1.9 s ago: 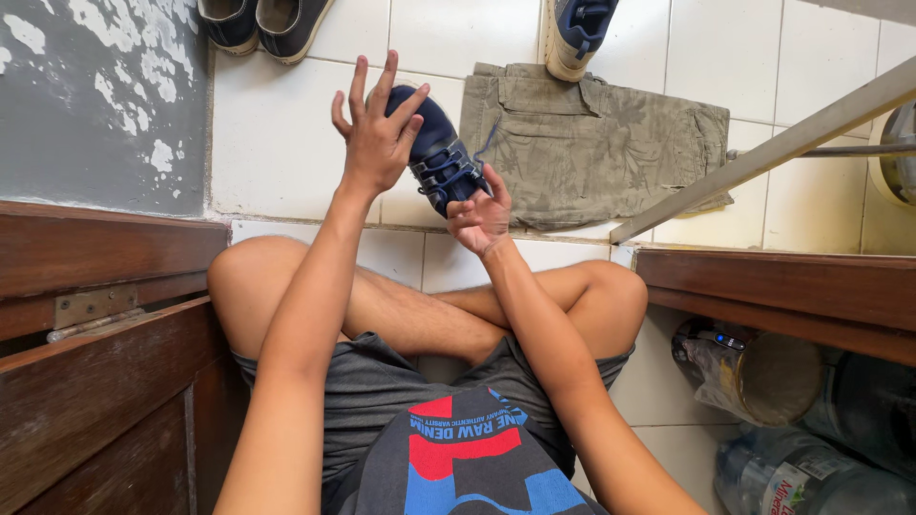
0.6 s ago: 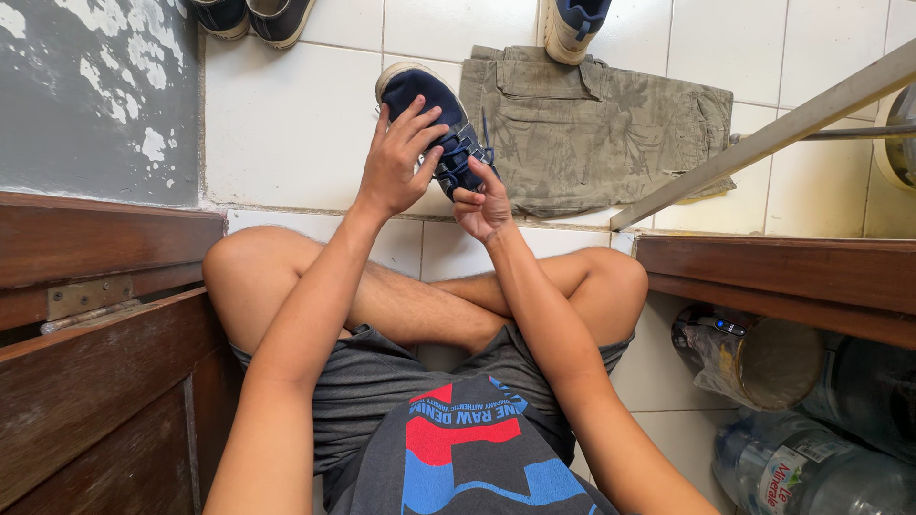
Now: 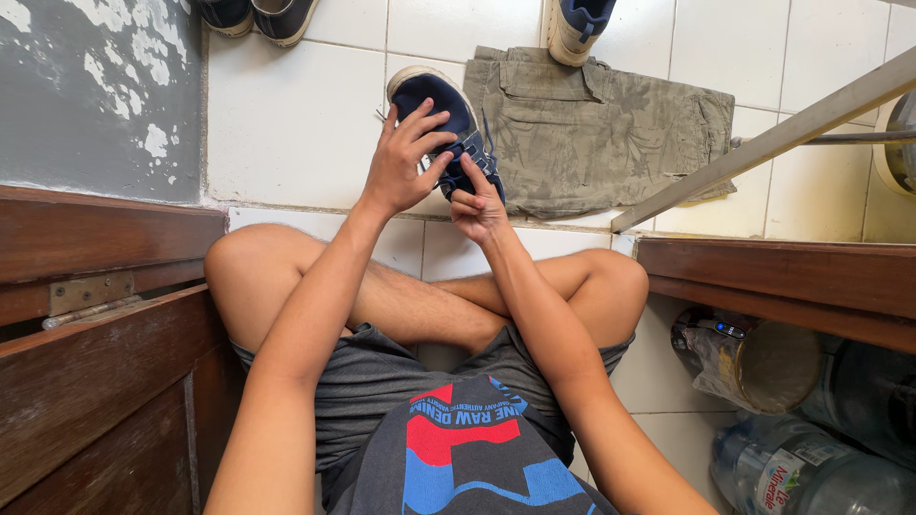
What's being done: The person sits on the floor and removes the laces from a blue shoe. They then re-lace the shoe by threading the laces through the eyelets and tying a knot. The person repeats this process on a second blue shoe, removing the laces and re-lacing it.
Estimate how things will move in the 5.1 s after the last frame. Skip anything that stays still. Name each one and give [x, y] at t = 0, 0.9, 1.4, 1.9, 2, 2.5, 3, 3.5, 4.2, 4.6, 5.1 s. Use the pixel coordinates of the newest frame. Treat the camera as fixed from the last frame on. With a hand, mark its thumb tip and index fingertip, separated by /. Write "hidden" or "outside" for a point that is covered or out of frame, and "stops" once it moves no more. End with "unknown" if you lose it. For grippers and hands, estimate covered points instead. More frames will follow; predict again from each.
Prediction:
navy blue sneaker: [445, 132] [447, 122] [449, 123] [444, 123] [442, 136] [445, 163] [438, 150] stops
navy shoelace: [467, 154] [455, 154] [457, 155] [447, 134] [452, 143] [446, 151] [437, 133] stops
left hand: [448, 156]/[451, 144] [436, 146]/[438, 138] [445, 147]/[436, 146] [413, 132]/[383, 131] [418, 140]/[390, 154] [423, 146]/[418, 156] [397, 116]/[396, 132] [317, 77]/[328, 81] [380, 92]/[399, 104] [274, 61]/[294, 56] [448, 52]/[463, 28]
right hand: [471, 161]/[466, 166] [479, 153]/[462, 161] [479, 155]/[464, 160] [493, 134]/[460, 133] [490, 141]/[446, 131] [468, 206]/[472, 181] [488, 162]/[487, 166] [553, 136]/[551, 127] [538, 151]/[539, 145] [552, 145]/[556, 137] [556, 144]/[560, 136]

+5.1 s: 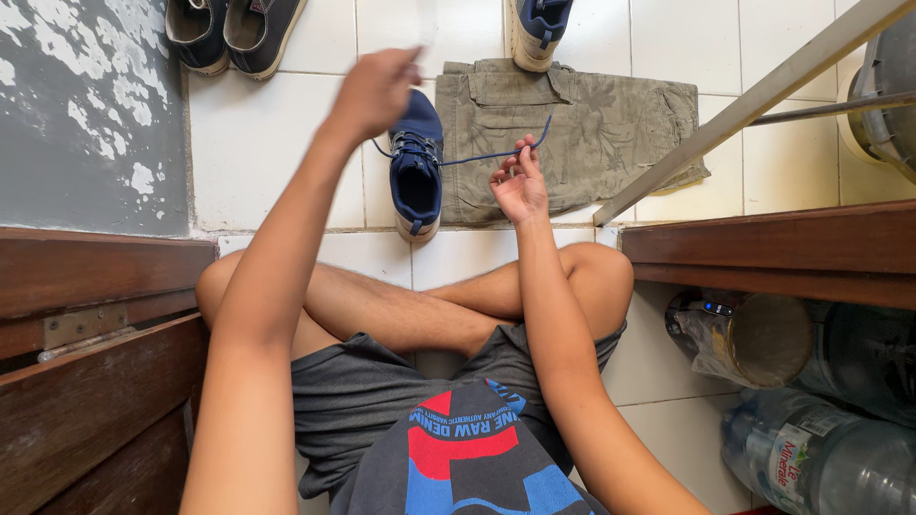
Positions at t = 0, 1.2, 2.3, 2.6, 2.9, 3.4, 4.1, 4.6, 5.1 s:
navy shoelace: [415, 149] [412, 129] [417, 141] [420, 142] [417, 141] [406, 141] [395, 145] [404, 153] [391, 148]
left hand: [409, 71]/[420, 47] [407, 131]/[401, 134] [410, 137]/[405, 131] [409, 127]/[400, 139] [403, 116]/[387, 136] [349, 123]/[345, 119] [294, 100]/[291, 103] [301, 74]/[300, 71] [372, 42]/[371, 38]
right hand: [528, 148]/[531, 139] [419, 134]/[422, 107] [418, 130]/[417, 143] [418, 130]/[413, 141] [413, 135]/[406, 140] [447, 131]/[451, 135] [521, 109]/[518, 124] [496, 163]/[495, 174] [448, 170]/[450, 148]

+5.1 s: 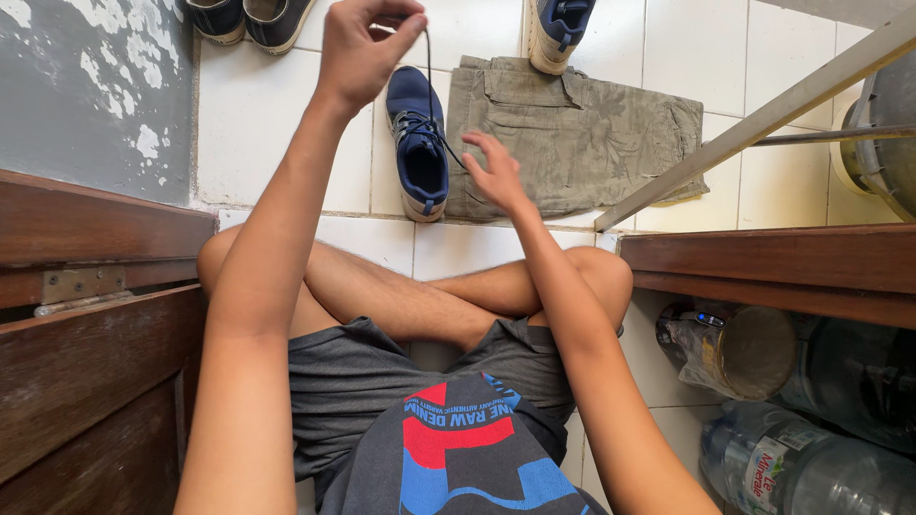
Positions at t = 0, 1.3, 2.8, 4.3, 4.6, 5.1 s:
left hand: [415, 20]/[414, 16] [406, 112]/[400, 117] [393, 105]/[393, 123] [332, 185]/[334, 183] [353, 212]/[352, 209] [365, 203]/[360, 193]
right hand: [466, 159]/[469, 138] [464, 141]/[465, 146] [465, 110]/[467, 130] [518, 180]/[514, 186] [497, 203]/[494, 203] [486, 194]/[488, 192]

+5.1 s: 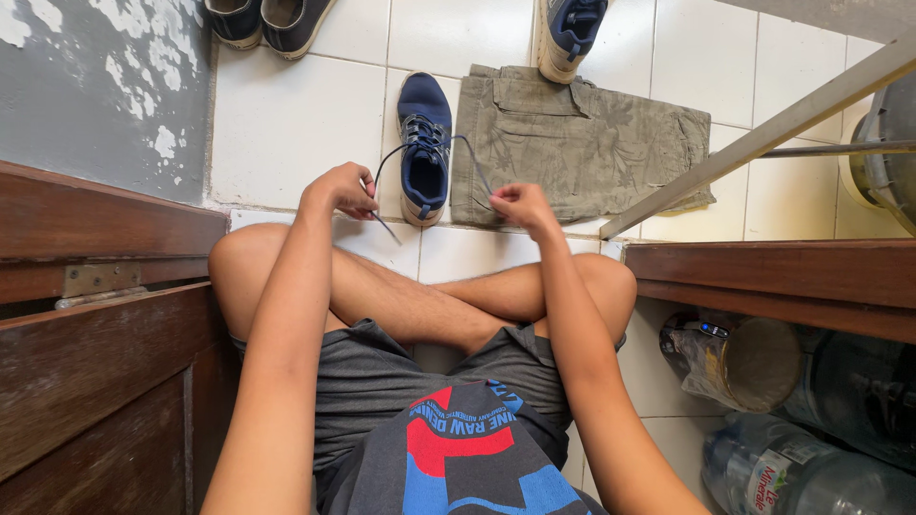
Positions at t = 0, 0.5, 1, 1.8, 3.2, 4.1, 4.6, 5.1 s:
left hand: [374, 208]/[369, 198] [401, 137]/[394, 163] [418, 135]/[411, 135] [425, 134]/[421, 102] [428, 144]/[430, 127] [422, 136]/[419, 131] [408, 141]/[403, 138] [389, 145]/[388, 150]
right hand: [493, 202]/[495, 200] [459, 153]/[453, 165] [440, 132]/[452, 144] [429, 141]/[424, 127] [439, 133]/[437, 145] [442, 132]/[433, 131] [455, 137]/[454, 129] [473, 145]/[476, 137]

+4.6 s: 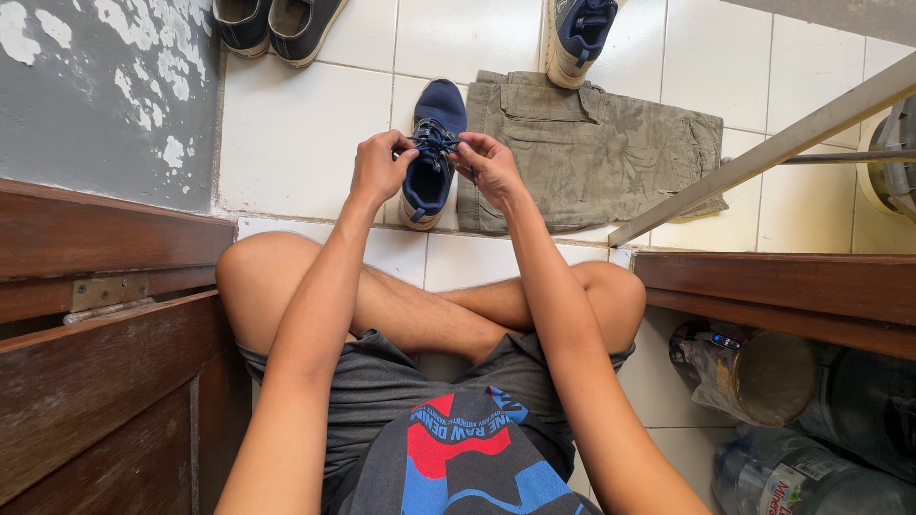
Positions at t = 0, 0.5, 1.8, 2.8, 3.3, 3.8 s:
navy blue sneaker: [432, 154] [432, 154] [432, 154] [411, 127] [401, 147] [398, 153]
navy shoelace: [434, 142] [436, 145] [435, 144] [421, 140] [423, 158] [428, 177]
left hand: [415, 150]/[410, 147] [396, 153]/[394, 158] [388, 161]/[365, 144] [411, 146]/[390, 140] [377, 157]/[393, 117] [381, 173]/[414, 141]
right hand: [462, 145]/[461, 137] [480, 152]/[484, 144] [469, 171]/[496, 146] [445, 224]/[442, 203] [461, 227]/[458, 214] [466, 202]/[434, 194]

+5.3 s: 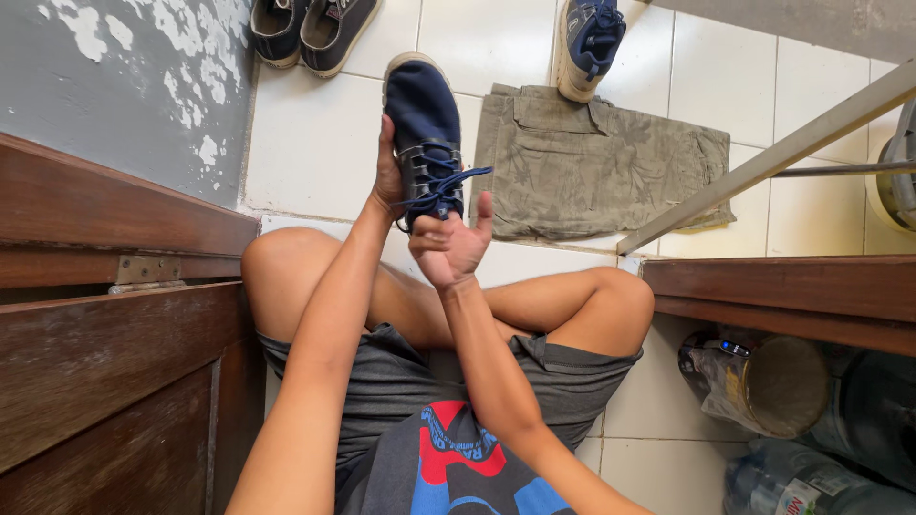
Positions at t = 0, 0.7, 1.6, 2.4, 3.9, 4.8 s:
navy blue sneaker: [425, 140] [430, 147] [403, 134] [392, 129] [471, 134] [476, 159]
navy shoelace: [438, 182] [444, 183] [427, 167] [411, 141] [477, 138] [519, 143]
left hand: [378, 116]/[445, 129] [386, 116]/[445, 123] [357, 118]/[418, 112] [332, 117]/[378, 92] [403, 113]/[395, 86] [383, 104]/[405, 95]
right hand: [490, 194]/[444, 188] [495, 199]/[456, 196] [448, 189]/[437, 197] [467, 211]/[485, 189] [512, 199]/[542, 152] [553, 172]/[517, 187]

